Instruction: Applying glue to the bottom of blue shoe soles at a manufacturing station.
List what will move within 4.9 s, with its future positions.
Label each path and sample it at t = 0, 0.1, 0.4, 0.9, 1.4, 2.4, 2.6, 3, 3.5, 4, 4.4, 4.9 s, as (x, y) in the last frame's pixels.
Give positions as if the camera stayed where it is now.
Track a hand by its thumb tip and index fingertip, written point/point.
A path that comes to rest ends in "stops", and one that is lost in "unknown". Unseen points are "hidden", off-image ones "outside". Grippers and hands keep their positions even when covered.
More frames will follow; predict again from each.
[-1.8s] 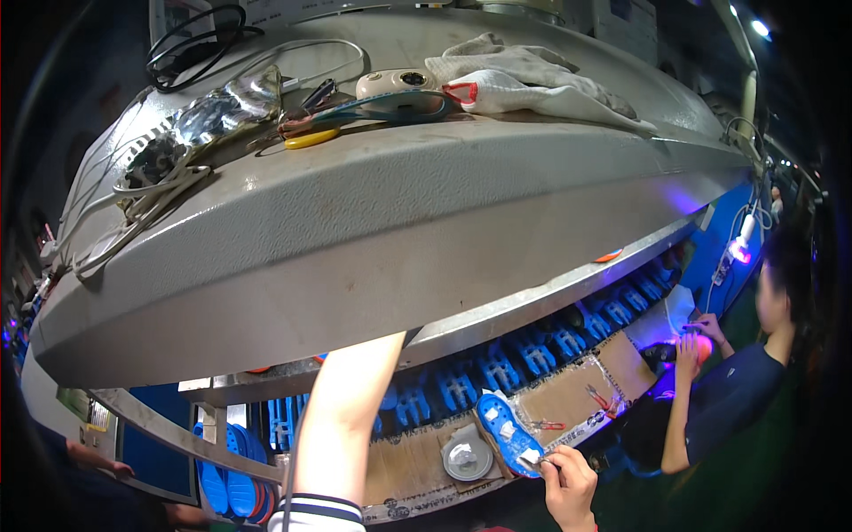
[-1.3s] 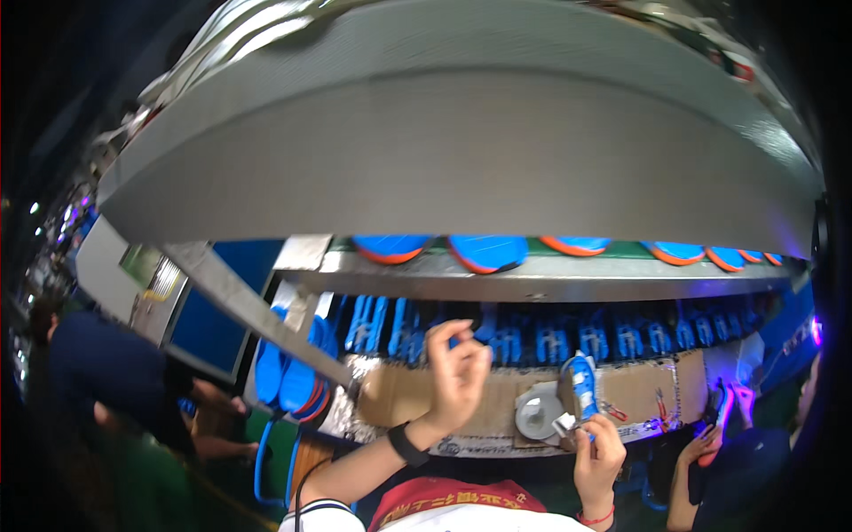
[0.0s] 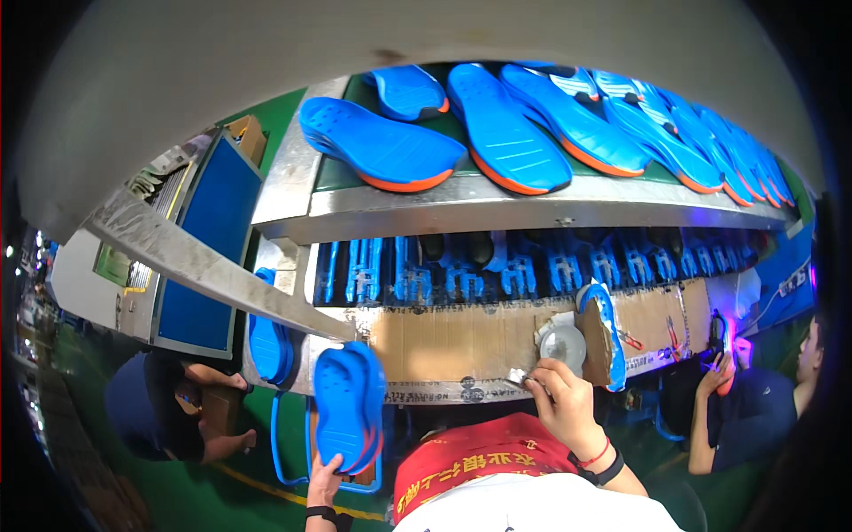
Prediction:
small white glue applicator: (518, 378) (523, 378) (551, 384) (558, 350) (555, 352) (539, 381) (536, 383) (538, 379) (548, 373) (592, 362) (582, 372) (571, 371)
stack of blue shoe soles: (347, 406) (388, 395) (485, 331) (498, 334) (534, 335) stops
blue shoe sole: hidden hidden hidden hidden (462, 332) (518, 278) (520, 281) (529, 283) (532, 284) (487, 202) (464, 137) (437, 75)
left hand: (340, 452)/(332, 436) (370, 444)/(362, 426) (458, 386)/(451, 367) (461, 383)/(448, 363) (464, 414)/(452, 372) (511, 378)/(495, 356) (510, 379)/(496, 356) (512, 381)/(496, 352) (515, 380)/(497, 348) (452, 230)/(414, 196) (325, 100)/(328, 91) (459, 377)/(442, 356)
right hand: (533, 384)/(537, 378) (539, 385)/(542, 379) (561, 389)/(564, 385) (556, 367)/(559, 360) (558, 371)/(560, 362) (550, 394)/(558, 385) (550, 392)/(557, 383) (552, 388)/(557, 379) (560, 384)/(564, 375) (605, 372)/(611, 367) (593, 382)/(599, 376) (583, 378)/(589, 372)

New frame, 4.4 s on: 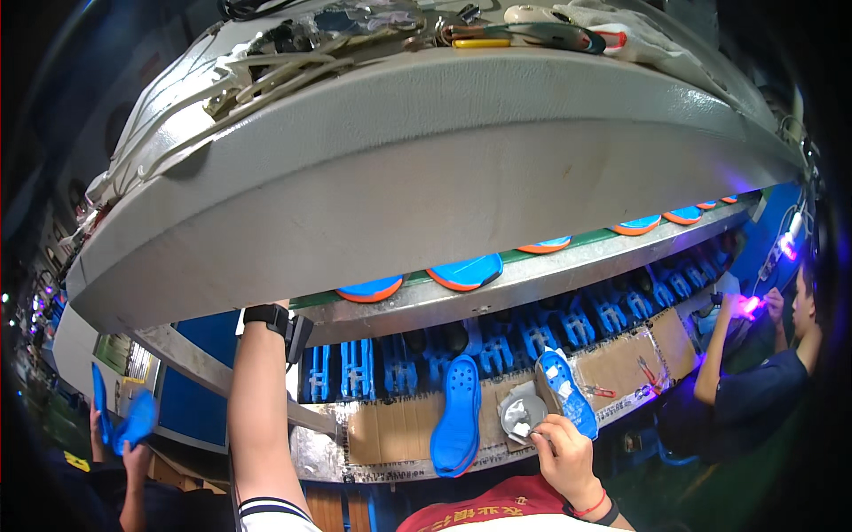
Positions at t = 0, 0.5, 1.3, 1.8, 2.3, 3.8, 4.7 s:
small white glue applicator: (523, 431) (515, 432) (481, 454) (470, 449) (472, 445) (514, 434) (517, 420)
blue shoe sole: (368, 275) (358, 228) stops
blue shoe sole: hidden hidden (404, 381) (441, 367) hidden hidden (301, 214)
left hand: (284, 231)/(286, 222) (435, 453)/(417, 436) (444, 456)/(428, 431) (450, 448)/(439, 431) unknown
right hand: (537, 438)/(541, 432) (530, 436)/(533, 430) (498, 461)/(501, 451) (487, 458)/(488, 448) (486, 454)/(489, 443) (529, 441)/(533, 435) (518, 431)/(522, 429)

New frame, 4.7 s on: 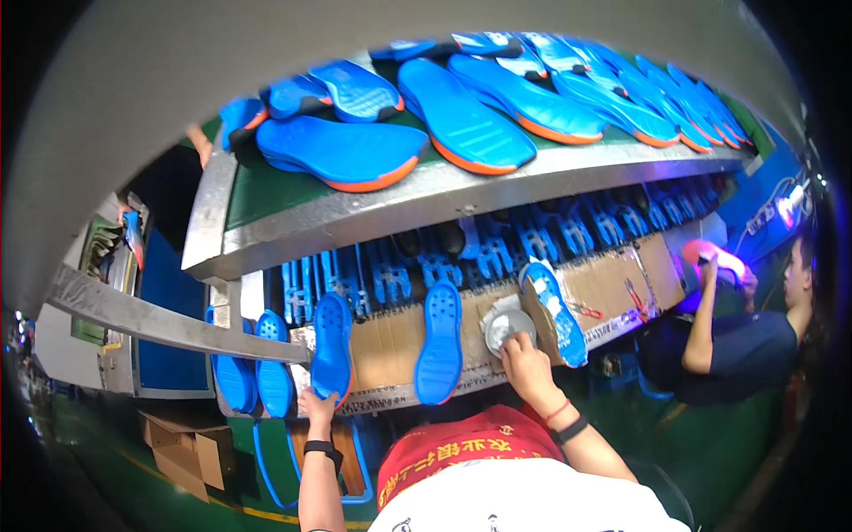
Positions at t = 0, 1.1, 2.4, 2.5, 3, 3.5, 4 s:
small white glue applicator: (503, 340) (498, 353) (510, 349) (517, 345) (542, 354) (546, 354) (474, 360)
blue shoe sole: (330, 344) (365, 291) (401, 264) (406, 252) hidden hidden hidden
left hand: (337, 396)/(306, 388) (422, 378)/(396, 352) (433, 358)/(398, 320) (424, 327)/(375, 274) (342, 123)/(347, 115) (404, 166)/(403, 148) (316, 346)/(303, 344)
right hand: (505, 353)/(509, 350) (514, 364)/(518, 356) (525, 360)/(531, 352) (534, 359)/(539, 351) (555, 362)/(561, 360) (561, 361)/(564, 357) (492, 366)/(495, 361)

